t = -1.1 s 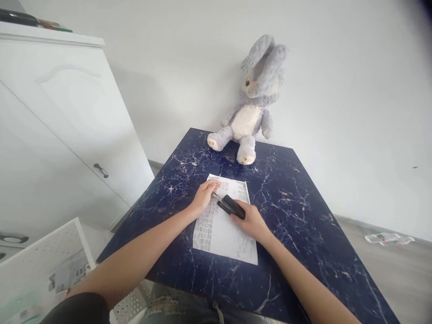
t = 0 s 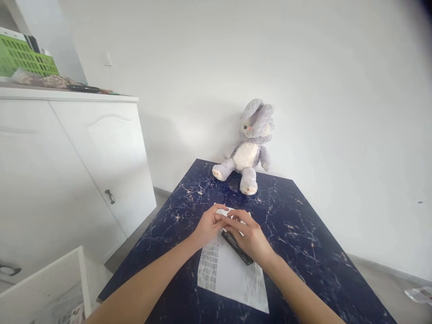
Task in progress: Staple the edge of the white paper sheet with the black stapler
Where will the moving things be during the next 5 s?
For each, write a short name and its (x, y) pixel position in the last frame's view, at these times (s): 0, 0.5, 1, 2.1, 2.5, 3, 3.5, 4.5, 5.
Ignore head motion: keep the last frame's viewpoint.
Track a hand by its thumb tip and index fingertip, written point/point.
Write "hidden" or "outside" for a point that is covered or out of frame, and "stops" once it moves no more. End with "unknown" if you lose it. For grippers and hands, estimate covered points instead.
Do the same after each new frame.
black stapler with orange button: (239, 249) (239, 249) (239, 249) (237, 242) (238, 240) (237, 244) (256, 256) (202, 236) (202, 236)
white printed paper sheet: (230, 263) (230, 263) (230, 263) (230, 263) (230, 263) (230, 263) (255, 280) (250, 280) (198, 255)
small silver staple strip: hidden (268, 220) (285, 224) (276, 214) stops
left hand: (229, 220)/(227, 213) (213, 204)/(214, 203) (205, 197)/(204, 199) (228, 230)/(227, 230) (221, 230)/(227, 228) (228, 245)/(232, 230) (214, 207)/(215, 214) (184, 189)/(179, 203) (176, 187)/(172, 201)
right hand: (232, 228)/(221, 219) (267, 220)/(267, 219) (283, 223)/(285, 226) (238, 240)/(236, 235) (239, 243)/(237, 233) (237, 248)/(234, 238) (259, 259)/(256, 247) (239, 222)/(243, 211) (196, 207)/(201, 197)

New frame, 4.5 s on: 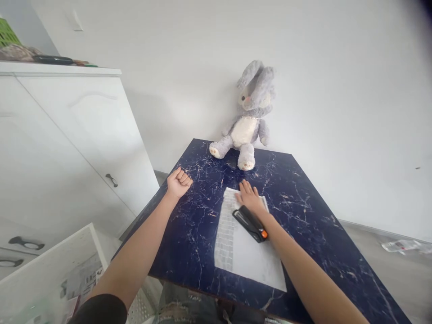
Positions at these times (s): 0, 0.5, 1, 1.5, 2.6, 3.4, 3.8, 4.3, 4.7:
black stapler with orange button: (250, 224) (250, 224) (250, 224) (250, 224) (232, 212) stops
white printed paper sheet: (246, 240) (198, 223) (228, 226) stops
left hand: (181, 166)/(177, 180) (172, 165)/(170, 179) (176, 167)/(172, 178) (180, 166)/(176, 178) (215, 182)/(219, 185) (210, 180)/(218, 183) stops
right hand: (237, 194)/(240, 184) (194, 183)/(199, 174) (208, 181)/(211, 174) (264, 186)/(266, 181) (232, 210)/(227, 198) (241, 220)/(227, 202) (241, 220)/(227, 202) unknown

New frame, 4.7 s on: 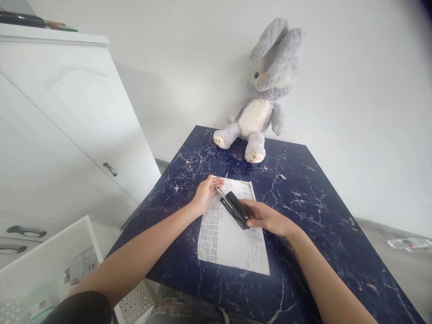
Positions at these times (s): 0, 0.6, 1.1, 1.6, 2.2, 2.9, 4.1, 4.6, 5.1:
black stapler with orange button: (235, 209) (227, 193) (224, 196) (228, 199) (245, 194) (249, 199) (297, 237) (289, 241) (285, 241)
white printed paper sheet: (232, 226) (232, 226) (232, 226) (232, 226) (232, 226) (232, 226) (301, 252) (225, 226) (225, 226)
left hand: (211, 174)/(221, 179) (219, 179)/(223, 179) (222, 185)/(222, 182) (224, 190)/(224, 187) (229, 208)/(233, 204) (194, 178)/(193, 177) (207, 178)/(205, 176) (204, 177)/(203, 176) (190, 170)/(194, 171)
right hand: (246, 225)/(231, 202) (236, 206)/(222, 191) (235, 207)/(220, 193) (240, 213)/(224, 191) (246, 204)/(244, 190) (256, 210)/(247, 193) (298, 245)/(291, 229) (290, 251)/(284, 233) (283, 247)/(278, 227)

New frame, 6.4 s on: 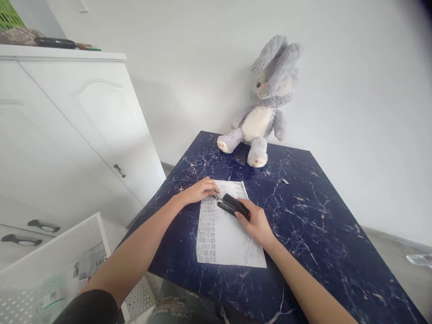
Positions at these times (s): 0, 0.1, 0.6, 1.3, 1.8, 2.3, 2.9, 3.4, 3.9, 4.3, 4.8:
black stapler with orange button: (234, 207) (234, 206) (232, 206) (245, 203) (258, 207) (235, 210) (201, 208) (235, 196) (303, 212) stops
white printed paper sheet: (228, 226) (228, 226) (228, 226) (228, 226) (228, 226) (228, 226) (201, 221) (225, 210) (282, 232) (282, 231) (298, 236)
left hand: (217, 194)/(220, 194) (218, 196)/(221, 196) (219, 201)/(222, 200) (220, 200)/(224, 196) (224, 198)/(223, 195) (201, 166)/(204, 171) (171, 159)/(173, 163) (174, 160)/(175, 163) (178, 160)/(179, 164) (179, 159)/(179, 164) (182, 159)/(181, 163)
right hand: (239, 212)/(235, 202) (239, 212)/(235, 201) (239, 212)/(235, 202) (238, 213)/(234, 202) (234, 213)/(233, 201) (230, 216)/(227, 203) (217, 194)/(210, 196) (240, 188)/(233, 193) (302, 194)/(290, 198) (275, 185)/(269, 180) (285, 190)/(278, 181)

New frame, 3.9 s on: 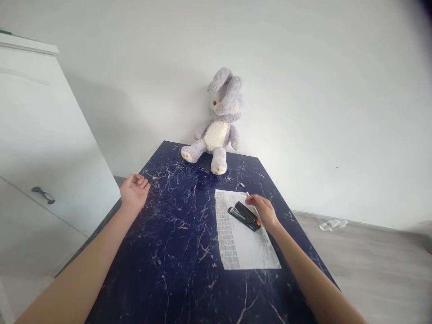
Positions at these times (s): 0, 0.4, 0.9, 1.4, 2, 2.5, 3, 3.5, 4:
black stapler with orange button: (245, 216) (245, 216) (245, 216) (245, 216) (267, 222) (206, 221) (213, 217) (210, 213) (215, 218)
white printed paper sheet: (243, 231) (243, 231) (255, 232) (271, 238) (265, 240) (206, 241) (210, 240) stops
left hand: (136, 175)/(137, 179) (137, 174)/(137, 179) (141, 174)/(140, 179) (144, 174)/(143, 179) (147, 174)/(148, 179) (194, 203)/(200, 201) (199, 211)/(205, 206) (194, 206)/(198, 201) (198, 210)/(203, 202)
right hand: (254, 195)/(247, 199) (235, 190)/(230, 185) (243, 193)/(238, 186) (256, 196)/(251, 191) (265, 223)/(259, 211) (207, 225)/(201, 215) (217, 224)/(210, 211) (212, 216)/(207, 204) (247, 196)/(243, 194)

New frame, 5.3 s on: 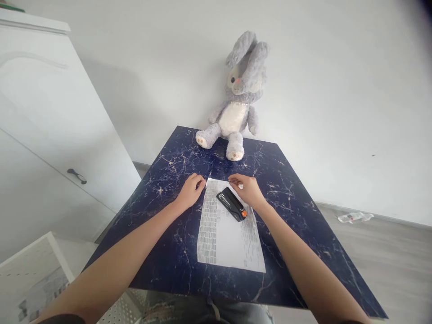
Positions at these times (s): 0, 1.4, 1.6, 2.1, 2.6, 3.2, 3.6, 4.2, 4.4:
black stapler with orange button: (232, 204) (232, 204) (232, 204) (232, 204) (232, 204) (232, 204) (232, 204) (199, 193) (194, 197)
white printed paper sheet: (229, 228) (264, 227) (258, 230) (195, 238) (174, 236) stops
small silver staple strip: (237, 184) hidden hidden hidden hidden (183, 163) stops
left hand: (206, 181)/(206, 187) (205, 180)/(205, 186) (205, 180)/(205, 186) (173, 160)/(173, 171) (170, 162)/(170, 172) (167, 162)/(168, 173) (169, 163)/(168, 173) (174, 164)/(178, 172) (174, 164)/(178, 171)
right hand: (234, 184)/(229, 181) (266, 197)/(259, 187) (259, 199)/(251, 189) (207, 196)/(198, 190) (189, 168)/(184, 167) (200, 207)/(188, 194) (194, 208)/(191, 191) (195, 198)/(193, 188) (193, 200)/(189, 188)

